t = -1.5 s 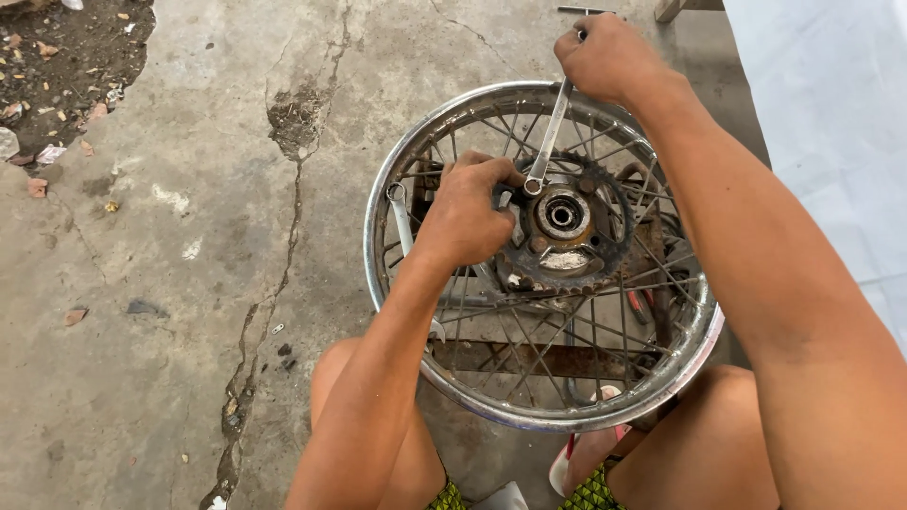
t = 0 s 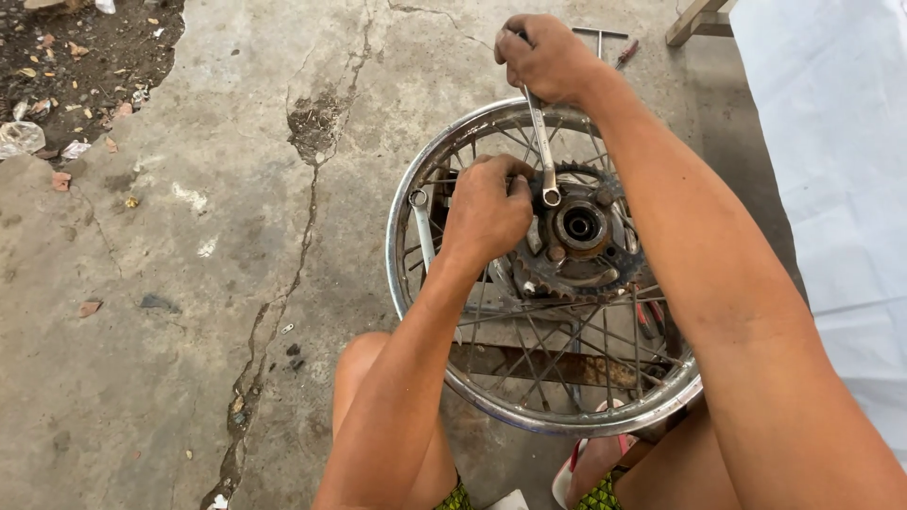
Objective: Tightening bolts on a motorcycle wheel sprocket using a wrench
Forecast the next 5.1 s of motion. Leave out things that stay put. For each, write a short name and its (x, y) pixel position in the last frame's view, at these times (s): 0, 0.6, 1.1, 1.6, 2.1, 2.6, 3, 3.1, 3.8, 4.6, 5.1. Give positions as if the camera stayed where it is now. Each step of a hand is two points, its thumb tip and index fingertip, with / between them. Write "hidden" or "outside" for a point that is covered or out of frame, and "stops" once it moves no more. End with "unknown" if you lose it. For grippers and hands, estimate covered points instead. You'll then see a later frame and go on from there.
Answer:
long silver offset ring wrench: (539, 123) (545, 91) (612, 140) (598, 256) (563, 286) (546, 279) (557, 278) (559, 280) (593, 278) (619, 256) (631, 230)
left hand: (520, 184)/(530, 178) (539, 176)/(534, 197) (536, 169)/(543, 160) (560, 188)/(560, 173) (559, 202)/(548, 196) (557, 197)/(552, 195) (556, 199)/(554, 195) (557, 201)/(554, 200) stops
right hand: (497, 38)/(500, 66) (496, 5)/(492, 34) (696, 67)/(673, 109) (646, 297)/(614, 307) (547, 373)/(548, 354) (502, 350)/(519, 333) (527, 353)/(525, 350) (536, 358)/(530, 356) (619, 346)/(599, 346) (687, 294)/(658, 274) (709, 241)/(680, 241)

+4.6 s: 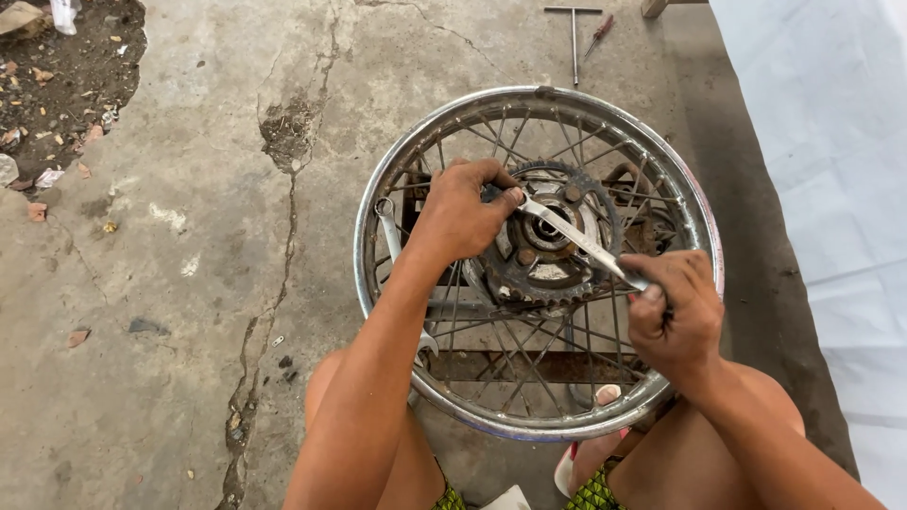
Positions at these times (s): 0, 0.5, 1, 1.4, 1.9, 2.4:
long silver offset ring wrench: (587, 245) (601, 217) (595, 187) (585, 157) (562, 136) (549, 126)
left hand: (512, 191)/(511, 190) (514, 193)/(511, 195) (506, 187)/(506, 192) (505, 187)/(501, 192) (510, 193)/(494, 201) (523, 207)/(499, 193)
right hand: (656, 280)/(627, 261) (679, 223)/(651, 225) (676, 172)/(654, 180) (650, 110)/(635, 123) (599, 73)/(593, 95) (572, 54)/(558, 74)

